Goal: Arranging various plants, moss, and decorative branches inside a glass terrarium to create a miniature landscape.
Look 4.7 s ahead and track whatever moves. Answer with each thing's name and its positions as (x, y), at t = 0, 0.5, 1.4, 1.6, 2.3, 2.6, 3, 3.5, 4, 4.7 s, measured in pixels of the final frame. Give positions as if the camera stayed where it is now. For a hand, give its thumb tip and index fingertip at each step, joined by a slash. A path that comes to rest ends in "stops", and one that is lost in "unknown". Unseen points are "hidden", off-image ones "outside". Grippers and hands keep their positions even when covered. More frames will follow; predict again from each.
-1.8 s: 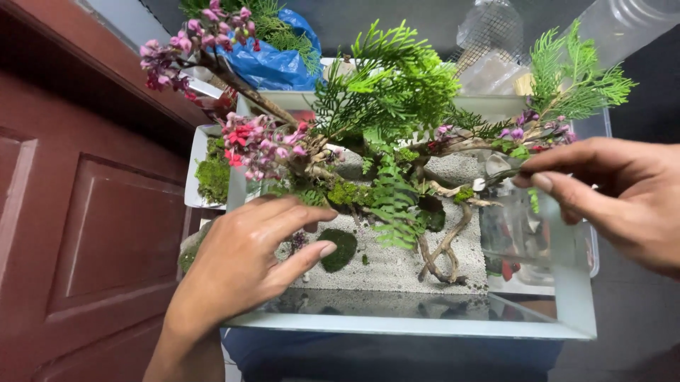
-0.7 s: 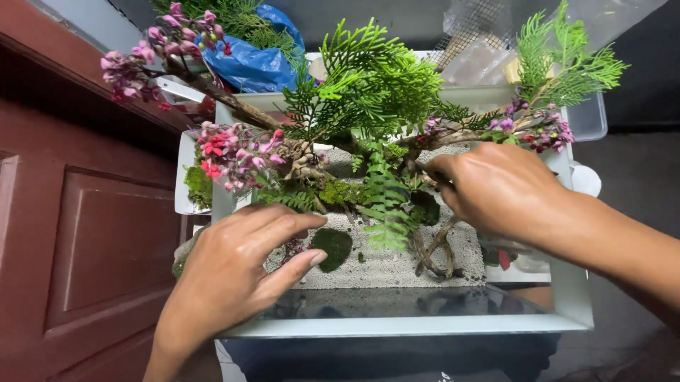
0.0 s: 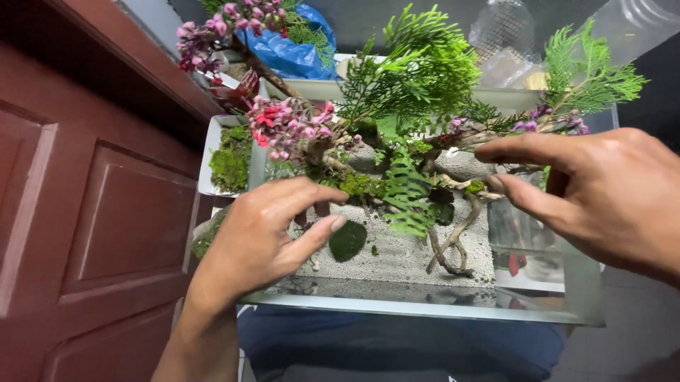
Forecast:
small bright green moss clump: (360, 186) (360, 186) hidden hidden hidden hidden (346, 188) (347, 191) (341, 181) (344, 185)
left hand: (342, 222)/(344, 200) (326, 208)/(331, 197) (325, 212)/(331, 202) stops
right hand: (495, 184)/(477, 147) (392, 224)/(369, 201) (341, 217)/(359, 212) (341, 202)/(350, 207) (340, 206)/(362, 214) (351, 201)/(356, 215) (358, 189)/(344, 181) (356, 198)/(352, 186) (350, 202)/(362, 201) (370, 203)/(390, 206)

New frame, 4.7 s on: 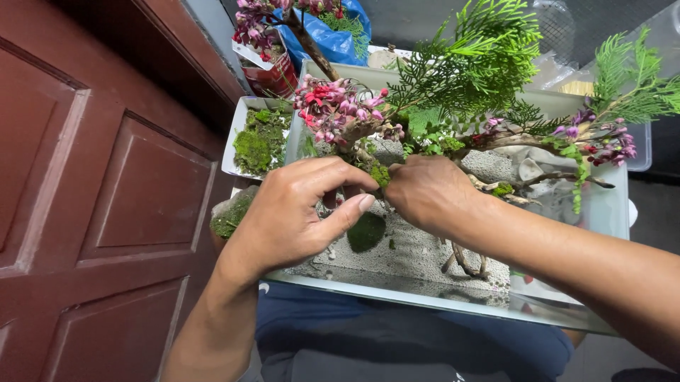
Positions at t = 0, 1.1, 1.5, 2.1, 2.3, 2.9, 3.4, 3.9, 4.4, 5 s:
left hand: (372, 200)/(373, 190) (369, 202)/(371, 189) (367, 202)/(369, 190) (365, 201)/(367, 189) (363, 201)/(367, 190) (366, 202)/(368, 190) (366, 203)/(369, 189) (348, 227)/(346, 225) (341, 221)/(343, 219) (341, 217)/(361, 196)
right hand: (395, 196)/(415, 201) (386, 195)/(398, 202) (377, 202)/(400, 206) (388, 209)/(399, 218) (388, 200)/(401, 215) (396, 188)/(401, 199) (383, 188)/(372, 182) (395, 201)/(400, 210) (391, 206)/(388, 204) (387, 208)/(385, 209)

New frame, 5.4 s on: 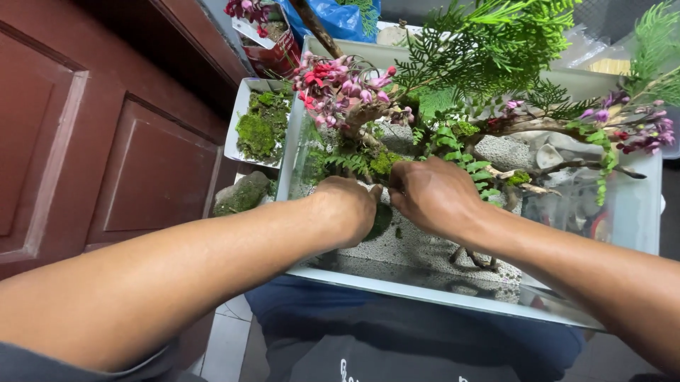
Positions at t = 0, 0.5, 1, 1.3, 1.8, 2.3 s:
left hand: (349, 216)/(372, 188) (348, 210)/(371, 183) (348, 218)/(374, 185) (348, 219)/(368, 188) (345, 217)/(362, 186) (354, 204)/(355, 204)

